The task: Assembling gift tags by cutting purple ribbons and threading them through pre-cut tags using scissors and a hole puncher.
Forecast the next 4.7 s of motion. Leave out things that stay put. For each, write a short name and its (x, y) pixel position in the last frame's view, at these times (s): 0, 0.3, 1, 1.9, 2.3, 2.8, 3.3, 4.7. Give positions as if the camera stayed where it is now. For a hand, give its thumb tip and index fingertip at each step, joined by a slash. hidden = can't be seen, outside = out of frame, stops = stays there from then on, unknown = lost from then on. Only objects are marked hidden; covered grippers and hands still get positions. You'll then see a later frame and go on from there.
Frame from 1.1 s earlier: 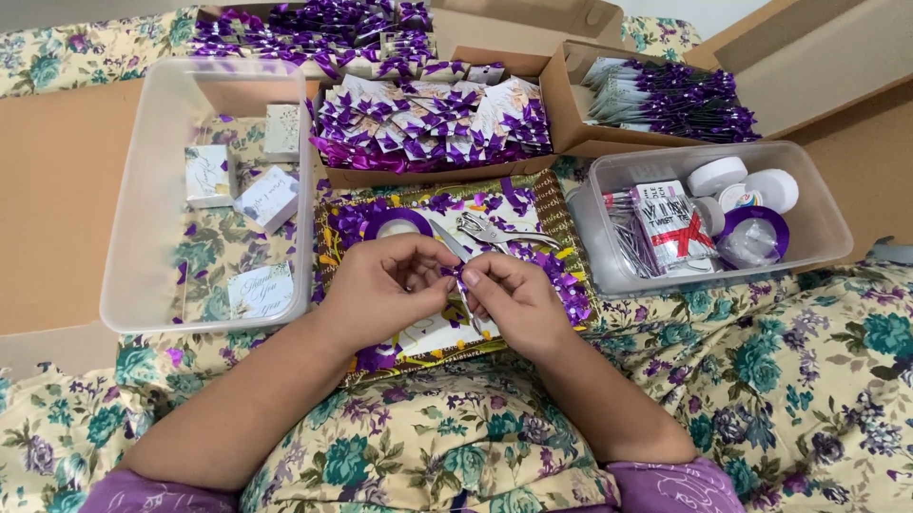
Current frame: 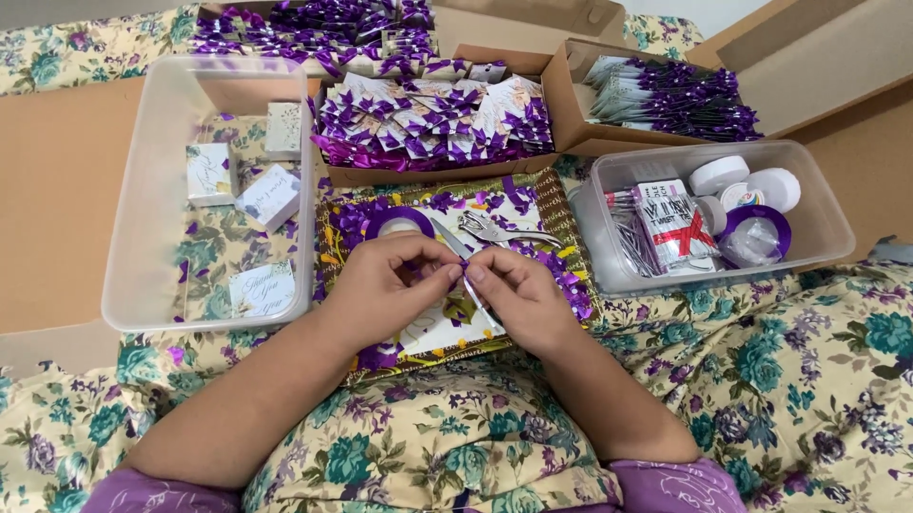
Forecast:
small purple ribbon bow with twist tie: (465, 271) (463, 267) (450, 267) (454, 274) (457, 292) (476, 292) (466, 280) (465, 269)
left hand: (447, 275)/(453, 268) (446, 260)/(459, 253) (445, 257)/(453, 255) (444, 265)/(443, 253) (453, 284)/(451, 255) (459, 302)/(463, 268) (459, 285)/(470, 244) (446, 274)/(458, 269)
right hand: (477, 268)/(466, 286) (462, 280)/(460, 294) (444, 295)/(438, 316) (464, 294)/(456, 294) (467, 295)/(454, 306) (481, 274)/(468, 265) (475, 273)/(461, 268) (462, 282)/(471, 290)

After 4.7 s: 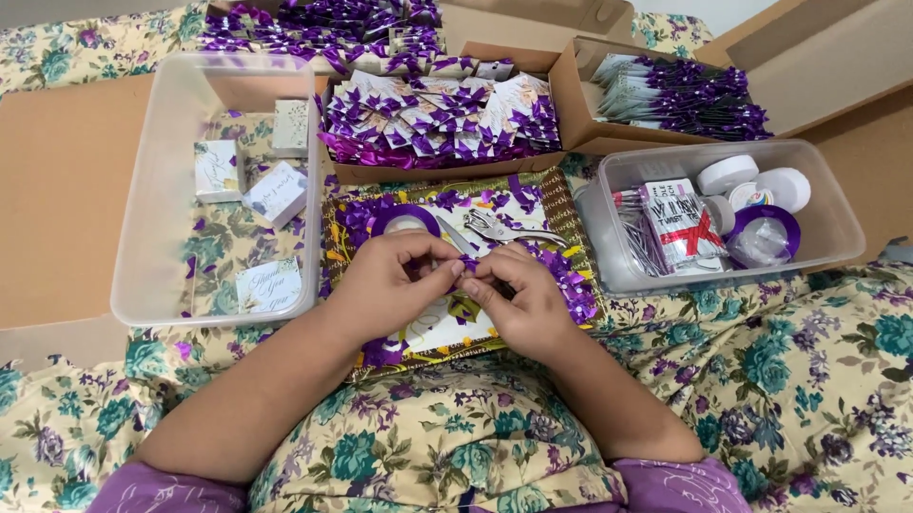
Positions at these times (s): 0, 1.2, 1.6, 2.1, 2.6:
left hand: (448, 272)/(461, 266) (446, 257)/(454, 257) (457, 284)/(465, 284) (458, 267)/(466, 263) (457, 276)/(464, 268)
right hand: (465, 279)/(473, 288) (506, 263)/(482, 259) (478, 282)/(470, 278) (482, 274)/(474, 273) (472, 278)/(473, 290)

